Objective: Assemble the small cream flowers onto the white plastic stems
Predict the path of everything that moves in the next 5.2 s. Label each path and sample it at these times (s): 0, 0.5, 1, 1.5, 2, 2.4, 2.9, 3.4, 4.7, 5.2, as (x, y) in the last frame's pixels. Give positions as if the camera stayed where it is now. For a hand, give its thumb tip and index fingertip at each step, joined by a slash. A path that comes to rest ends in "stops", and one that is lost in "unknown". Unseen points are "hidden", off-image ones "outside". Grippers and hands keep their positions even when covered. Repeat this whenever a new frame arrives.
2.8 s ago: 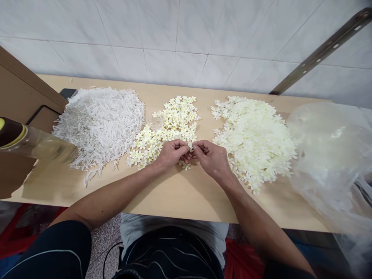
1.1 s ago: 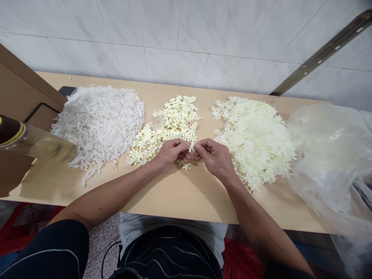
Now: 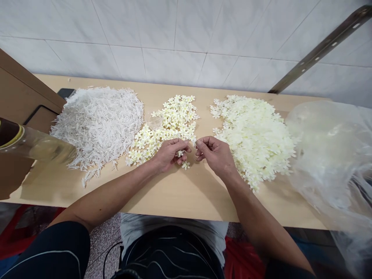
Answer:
right hand: (197, 141)/(197, 146) (196, 142)/(197, 146) (196, 141)/(197, 146) (194, 142)/(196, 147) (192, 143)/(194, 145) (196, 141)/(197, 146) (193, 144)/(192, 145) (195, 141)/(196, 146) (209, 138)/(211, 136) (194, 143)/(193, 144)

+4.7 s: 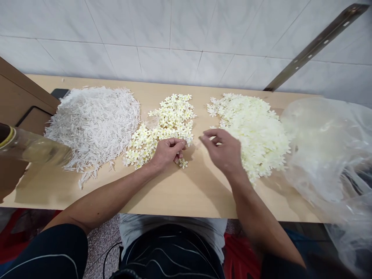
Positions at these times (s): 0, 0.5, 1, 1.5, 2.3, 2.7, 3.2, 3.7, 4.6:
left hand: (188, 141)/(186, 146) (188, 142)/(187, 146) (188, 143)/(188, 147) (189, 142)/(187, 145) (188, 144)/(186, 148) (189, 143)/(187, 147) (187, 145)/(188, 146) (188, 144)/(187, 146) (185, 151)/(188, 152)
right hand: (206, 136)/(208, 134) (191, 141)/(191, 143) (190, 142)/(189, 145) (194, 139)/(194, 148) (189, 143)/(189, 145) (193, 140)/(192, 144) (187, 145)/(188, 147) (193, 143)/(194, 144) (190, 149)/(191, 152)

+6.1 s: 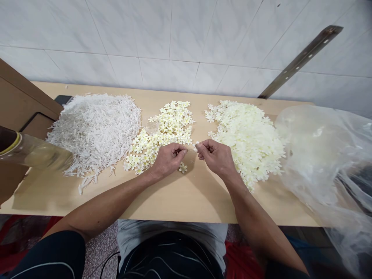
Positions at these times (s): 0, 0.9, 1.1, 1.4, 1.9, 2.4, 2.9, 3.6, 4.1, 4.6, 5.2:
left hand: (186, 151)/(187, 153) (185, 151)/(186, 152) (185, 151)/(187, 151) (185, 150)/(186, 151) (185, 150)/(186, 150) (190, 150)/(188, 151) (189, 149)/(188, 153) (186, 149)/(186, 151) (186, 150)/(187, 152) (183, 143)/(183, 148) (188, 147)/(189, 149)
right hand: (196, 145)/(199, 150) (200, 143)/(201, 149) (200, 142)/(202, 150) (197, 146)/(197, 146) (195, 146)/(197, 152) (190, 151)/(192, 151) (190, 150)/(192, 154) (191, 149)/(189, 148) (189, 149)/(190, 153) (191, 150)/(190, 152) (190, 149)/(194, 155)

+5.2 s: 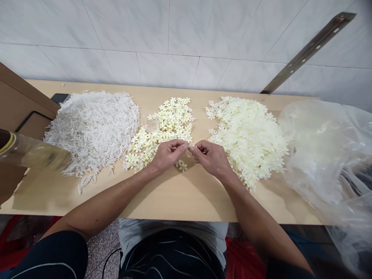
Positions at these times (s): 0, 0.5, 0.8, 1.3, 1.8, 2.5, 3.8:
white plastic stem: (188, 144) (186, 145) (182, 142) (182, 143) (187, 146) (183, 151) (189, 144)
left hand: (188, 145)/(189, 147) (187, 143)/(185, 146) (184, 139)/(181, 145) (184, 142)/(180, 147) (188, 145)/(185, 149) (189, 153)/(189, 145) (190, 146)/(191, 141)
right hand: (190, 147)/(194, 154) (192, 146)/(194, 155) (194, 145)/(196, 151) (227, 134)/(226, 131) (188, 148)/(187, 148) (237, 132)/(237, 127) (193, 146)/(191, 143)

